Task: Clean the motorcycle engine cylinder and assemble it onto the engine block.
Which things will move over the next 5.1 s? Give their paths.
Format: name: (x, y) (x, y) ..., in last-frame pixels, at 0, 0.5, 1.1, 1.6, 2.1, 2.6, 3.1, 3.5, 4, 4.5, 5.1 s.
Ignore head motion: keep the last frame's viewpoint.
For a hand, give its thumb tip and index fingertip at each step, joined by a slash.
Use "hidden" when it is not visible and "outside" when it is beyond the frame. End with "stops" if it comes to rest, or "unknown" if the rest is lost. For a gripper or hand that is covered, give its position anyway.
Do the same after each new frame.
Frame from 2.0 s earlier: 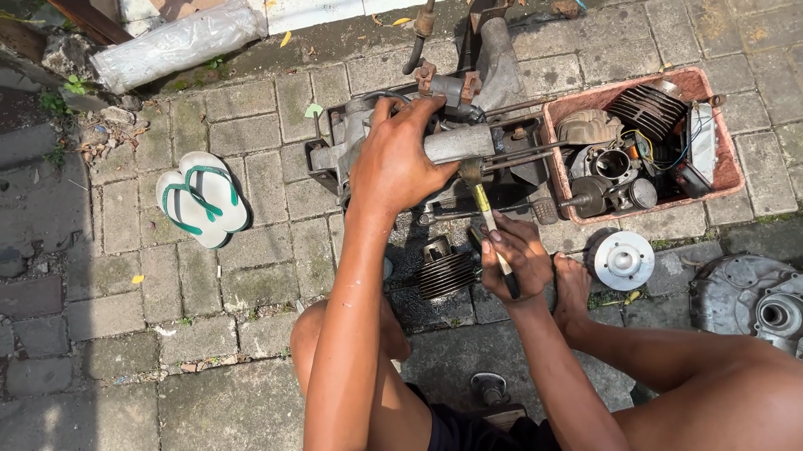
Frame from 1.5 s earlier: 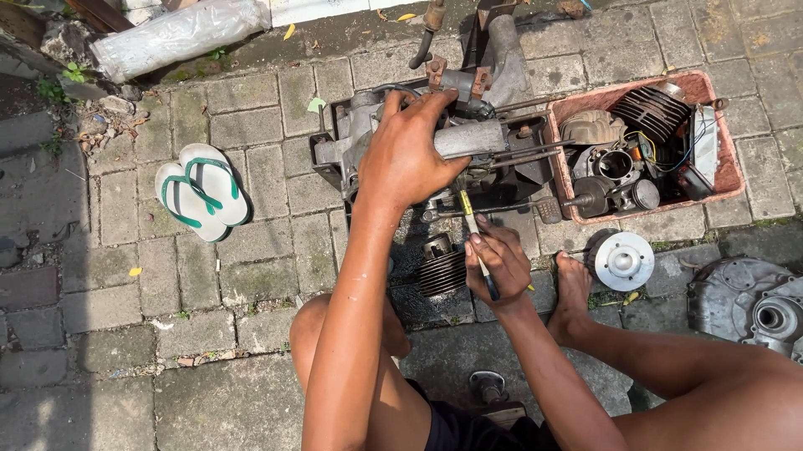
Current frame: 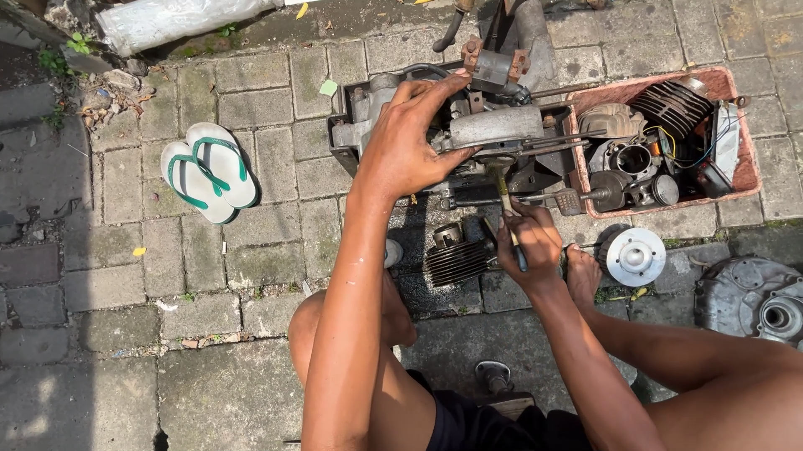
paintbrush with pale handle and black tip: (507, 210) (439, 219) (433, 220) (453, 211) (425, 213) (461, 212) (432, 216) (437, 214) (439, 213) (454, 211) (498, 205)
right hand: (507, 222)/(507, 224) (440, 232)/(441, 233) (434, 230)/(428, 231) (452, 227)/(448, 217) (421, 224)/(415, 219) (460, 230)/(454, 214) (428, 225)/(421, 211) (439, 230)/(429, 215) (440, 223)/(430, 214) (452, 220)/(446, 215) (494, 222)/(489, 210)

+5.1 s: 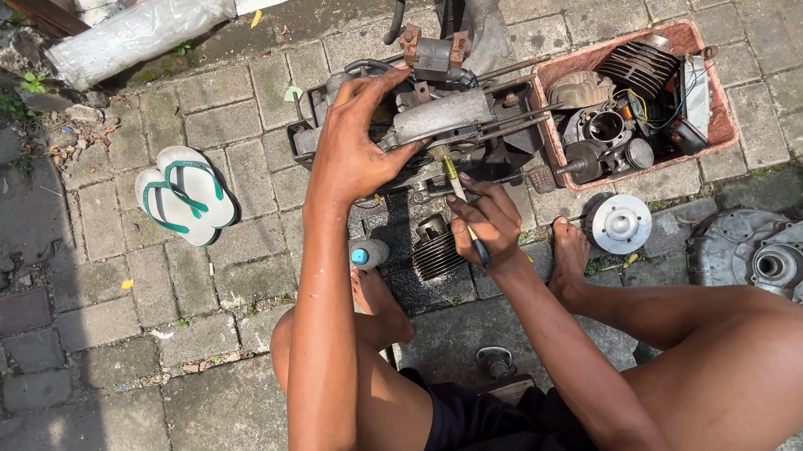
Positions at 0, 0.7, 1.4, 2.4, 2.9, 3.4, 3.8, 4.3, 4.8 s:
paintbrush with pale handle and black tip: (460, 197) (464, 197) (416, 204) (400, 215) (393, 212) (389, 217) (396, 218) (404, 214) (410, 209)
right hand: (458, 215)/(453, 203) (462, 206)/(460, 205) (411, 210)/(399, 201) (399, 226)/(389, 221) (390, 222)/(377, 216) (388, 221)/(373, 216) (387, 217)/(377, 213) (394, 211)/(384, 209) (401, 205)/(390, 201)

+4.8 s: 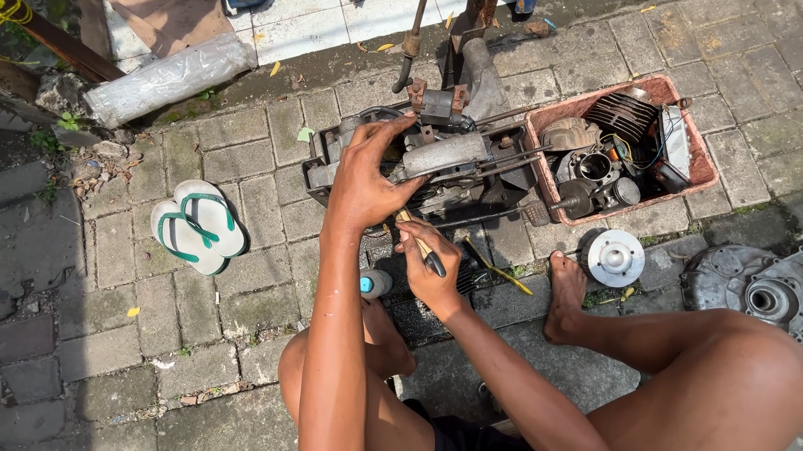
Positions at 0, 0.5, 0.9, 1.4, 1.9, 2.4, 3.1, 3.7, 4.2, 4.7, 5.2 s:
paintbrush with pale handle and black tip: (415, 236) (419, 232) (413, 237) (415, 238) (454, 227) (449, 229) (449, 226) (450, 227) (424, 242) (464, 225) (451, 230)
right hand: (407, 232)/(398, 228) (414, 230)/(401, 227) (407, 237)/(398, 236) (417, 256)/(406, 251) (448, 245)/(443, 242) (443, 245)/(436, 243) (444, 240)/(433, 236) (443, 240)/(432, 236) (422, 257)/(410, 253) (462, 243)/(450, 239) (447, 245)/(434, 241)

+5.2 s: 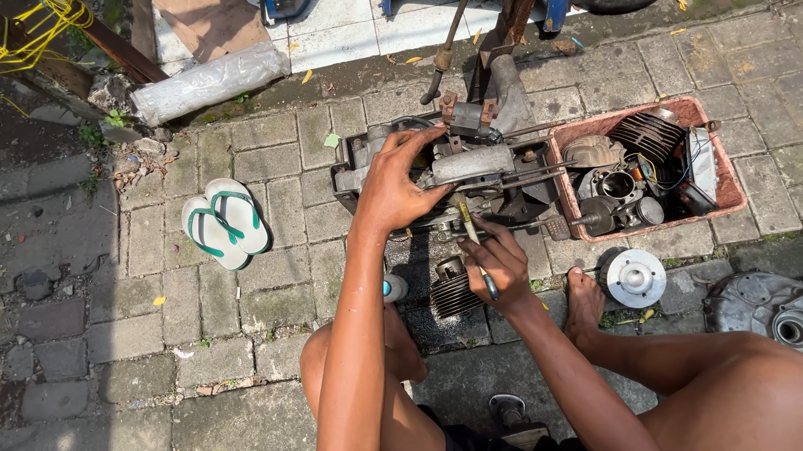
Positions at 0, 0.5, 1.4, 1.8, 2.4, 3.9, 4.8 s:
paintbrush with pale handle and black tip: (473, 237) (476, 232) (437, 252) (484, 232) (463, 237) (564, 205) (502, 333)
left hand: (447, 189)/(444, 133) (447, 188)/(443, 134) (446, 188)/(444, 133) (446, 188)/(444, 134) (447, 188)/(444, 133) (445, 192)/(442, 137) (453, 211)/(412, 157)
right hand: (469, 251)/(456, 246) (469, 250)/(458, 245) (436, 264)/(425, 262) (481, 245)/(473, 242) (464, 250)/(451, 247) (569, 210)/(560, 209) (499, 322)/(510, 330)

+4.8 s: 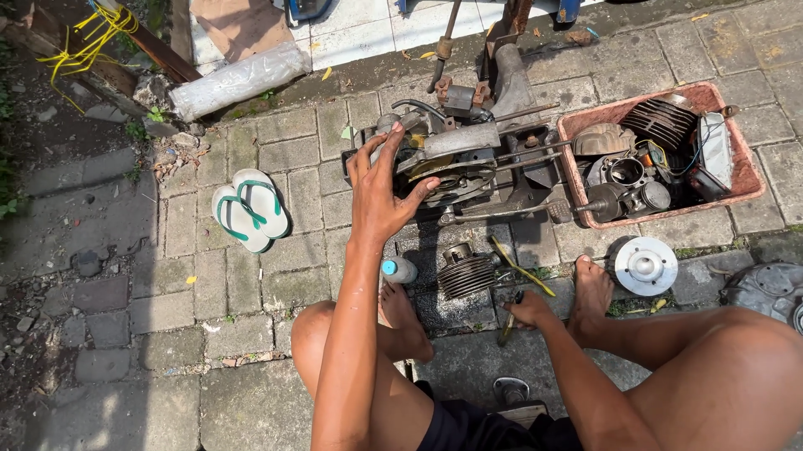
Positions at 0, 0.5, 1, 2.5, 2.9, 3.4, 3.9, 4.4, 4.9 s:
black finned engine cylinder: (465, 273) (465, 273) (469, 274) (461, 257) (464, 260) (469, 263) (481, 272) (525, 279) (631, 228)
left hand: (440, 180)/(403, 131) (367, 172)/(365, 150) (426, 224)/(406, 224) (471, 282)/(445, 269) (463, 274)/(430, 276) (468, 268)/(444, 285) (463, 279)/(459, 288) (489, 266)/(484, 278) (545, 181)/(541, 202)
right hand: (503, 304)/(514, 312) (495, 286)/(500, 286) (491, 274)/(498, 282) (458, 255)/(489, 263) (470, 258)/(494, 265) (469, 273)/(478, 286) (486, 254)/(508, 280) (529, 254)/(540, 273) (608, 221)/(614, 210)

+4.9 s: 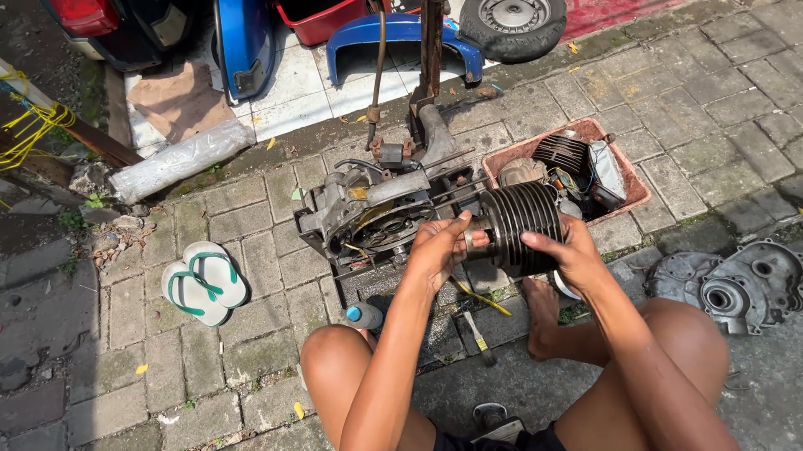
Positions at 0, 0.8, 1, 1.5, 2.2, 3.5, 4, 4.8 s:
black finned engine cylinder: (517, 229) (540, 153) (538, 151) (527, 141) (524, 143) (498, 147) (502, 156) (499, 153)
left hand: (472, 209)/(472, 227) (499, 164)/(503, 154) (494, 173)/(498, 158) (487, 166)/(481, 148) (488, 159)/(482, 145) (478, 153)/(480, 168) (477, 155)/(478, 174) (455, 142)/(472, 173)
right hand: (525, 233)/(529, 225) (550, 130)/(547, 143) (558, 130)/(556, 143) (544, 121)/(543, 135) (545, 126)/(546, 141) (520, 129)/(521, 145) (528, 141)/(529, 156) (520, 137)/(520, 150)

